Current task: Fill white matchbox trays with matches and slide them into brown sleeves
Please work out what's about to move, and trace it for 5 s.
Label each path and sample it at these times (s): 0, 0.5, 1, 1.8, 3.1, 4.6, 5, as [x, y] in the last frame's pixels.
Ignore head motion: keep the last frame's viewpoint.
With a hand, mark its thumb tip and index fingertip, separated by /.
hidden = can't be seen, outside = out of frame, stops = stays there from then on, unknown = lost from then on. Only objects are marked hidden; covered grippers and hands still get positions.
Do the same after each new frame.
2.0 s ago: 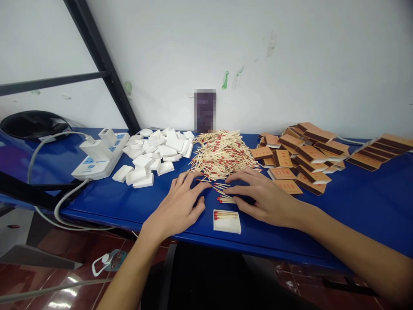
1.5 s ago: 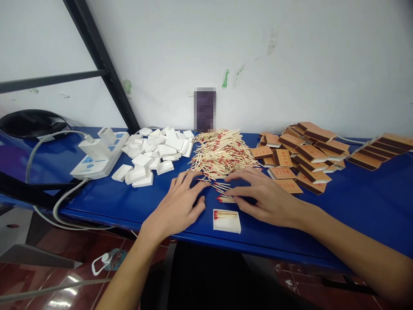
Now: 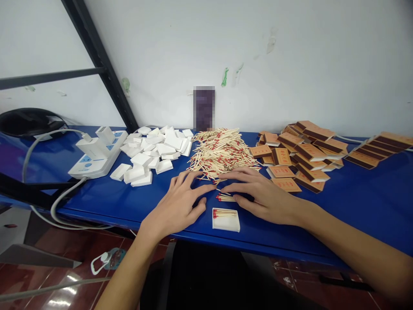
left hand: [204, 199]/[217, 187] [203, 198]/[216, 188] [210, 199]/[218, 193] [216, 212]/[218, 199] [218, 231]/[218, 200] [218, 231]/[214, 210] [218, 231]/[215, 211]
right hand: [234, 196]/[221, 195] [236, 197]/[221, 195] [233, 196]/[220, 197] [236, 190]/[226, 191] [240, 186]/[229, 186] [230, 193]/[225, 198] [233, 196]/[230, 197]

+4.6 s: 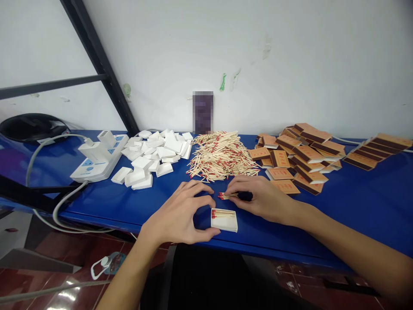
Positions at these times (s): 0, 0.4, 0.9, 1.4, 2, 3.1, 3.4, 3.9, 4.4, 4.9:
white matchbox tray: [224, 220] [224, 220] [224, 218] [224, 215] [221, 216] [226, 213] [224, 212] [222, 211] [224, 212] [227, 215]
small bunch of red-tipped matches: [226, 196] [227, 196] [228, 193] [228, 196] [224, 214] hidden hidden hidden hidden hidden
left hand: [218, 233]/[214, 213] [218, 234]/[215, 214] [219, 233]/[214, 213] [219, 229]/[213, 210] [220, 231]/[213, 211] [227, 224]/[239, 207] [227, 220]/[236, 216] [208, 217]/[222, 199] [218, 222]/[224, 206] [222, 226]/[221, 218]
right hand: [229, 195]/[224, 200] [233, 198]/[229, 199] [232, 197]/[224, 197] [232, 200]/[224, 201] [223, 220]/[220, 222] [239, 196]/[243, 198] [237, 194]/[241, 196] [232, 209]/[235, 211] [230, 202]/[237, 208] [226, 183]/[222, 176]

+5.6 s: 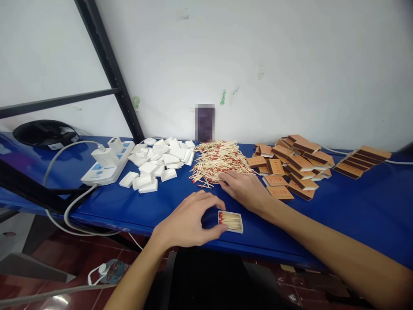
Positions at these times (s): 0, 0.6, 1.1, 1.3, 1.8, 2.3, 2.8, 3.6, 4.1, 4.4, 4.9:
small bunch of red-tipped matches: hidden [226, 187] [223, 197] [225, 197] [223, 197] [222, 199] [224, 196] [224, 196] [220, 202] stops
left hand: [224, 225]/[224, 212] [207, 194]/[205, 200] [213, 199]/[219, 194] [216, 209]/[226, 205] [211, 205]/[217, 206] [210, 204]/[209, 205] [212, 205]/[218, 202] [211, 202]/[206, 212] [213, 200]/[208, 213] [210, 199]/[213, 201] [211, 199]/[213, 199]
right hand: [222, 180]/[222, 181] [231, 188]/[230, 191] [228, 199]/[224, 200] [230, 199]/[225, 199] [233, 198]/[229, 202] [231, 198]/[227, 197] [232, 196]/[229, 200] [229, 196]/[226, 197] [227, 201]/[224, 204] [229, 203]/[228, 205] [225, 201]/[225, 202]

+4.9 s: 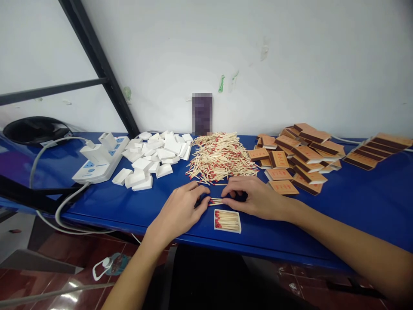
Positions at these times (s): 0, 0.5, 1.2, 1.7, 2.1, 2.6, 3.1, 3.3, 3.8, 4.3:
left hand: [208, 196]/[211, 196] [205, 195]/[208, 190] [205, 195]/[210, 186] [207, 196]/[215, 186] [207, 197]/[219, 186] [206, 196]/[213, 181] [206, 196]/[214, 184] [205, 196]/[213, 184] [206, 196]/[214, 189] [205, 195]/[213, 189]
right hand: [223, 198]/[223, 199] [229, 186]/[221, 182] [229, 185]/[222, 182] [228, 187]/[224, 186] [226, 187]/[223, 188] [229, 190]/[228, 193] [227, 189]/[220, 183] [227, 189]/[220, 183] [227, 190]/[227, 191] [239, 187]/[234, 189]

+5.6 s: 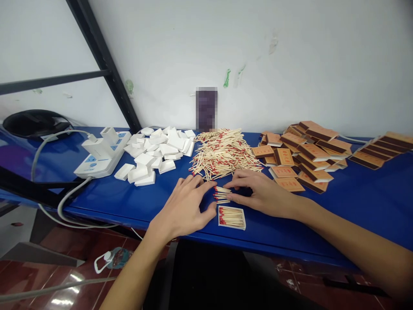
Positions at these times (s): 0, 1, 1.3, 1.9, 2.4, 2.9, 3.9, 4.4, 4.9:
white matchbox tray: [232, 218] [232, 218] [232, 218] [232, 218] [232, 218] [231, 217] [225, 208] stops
small bunch of red-tipped matches: [223, 195] [220, 196] [220, 196] [220, 195] [219, 193] [227, 192] [225, 204] [222, 206] hidden
left hand: [214, 201]/[217, 185] [214, 197]/[213, 198] [213, 196]/[213, 197] [215, 197]/[220, 187] [213, 196]/[216, 194] [223, 228]/[223, 209] [218, 216]/[217, 199] [219, 216]/[220, 204] [222, 219]/[230, 205]
right hand: [226, 194]/[222, 192] [222, 195]/[217, 197] [222, 194]/[216, 196] [224, 195]/[222, 199] [223, 194]/[222, 199] [231, 192]/[227, 198] [233, 204]/[231, 211] [231, 208]/[226, 214] [229, 190]/[230, 191]

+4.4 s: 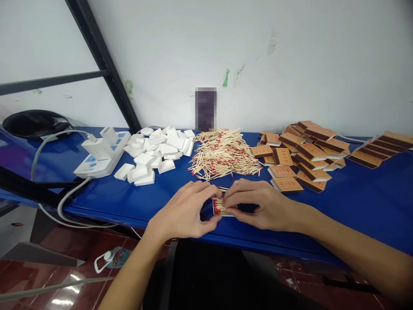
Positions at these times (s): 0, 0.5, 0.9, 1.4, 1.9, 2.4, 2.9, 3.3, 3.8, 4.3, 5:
pinch of a few matches: [224, 189] [226, 190] [233, 195] [231, 192] [231, 190] [232, 194] [224, 205] hidden hidden hidden hidden
few loose red-tipped matches: hidden hidden hidden hidden hidden hidden hidden hidden hidden [217, 181] [222, 189]
left hand: [219, 216]/[219, 204] [221, 218]/[229, 204] [222, 219]/[230, 207] [219, 217]/[236, 209] [218, 219]/[235, 206] [218, 219]/[224, 193] [220, 218]/[222, 204] [222, 223]/[226, 204] [204, 189]/[210, 177] [206, 190]/[213, 177] [206, 187]/[209, 193]
right hand: [230, 208]/[225, 214] [228, 189]/[229, 191] [240, 197]/[241, 199] [238, 195]/[239, 197] [238, 193]/[237, 195] [240, 197]/[239, 199] [232, 210]/[231, 214] [239, 180]/[232, 179] [233, 177]/[228, 178] [229, 181]/[224, 180] [232, 188]/[226, 188]

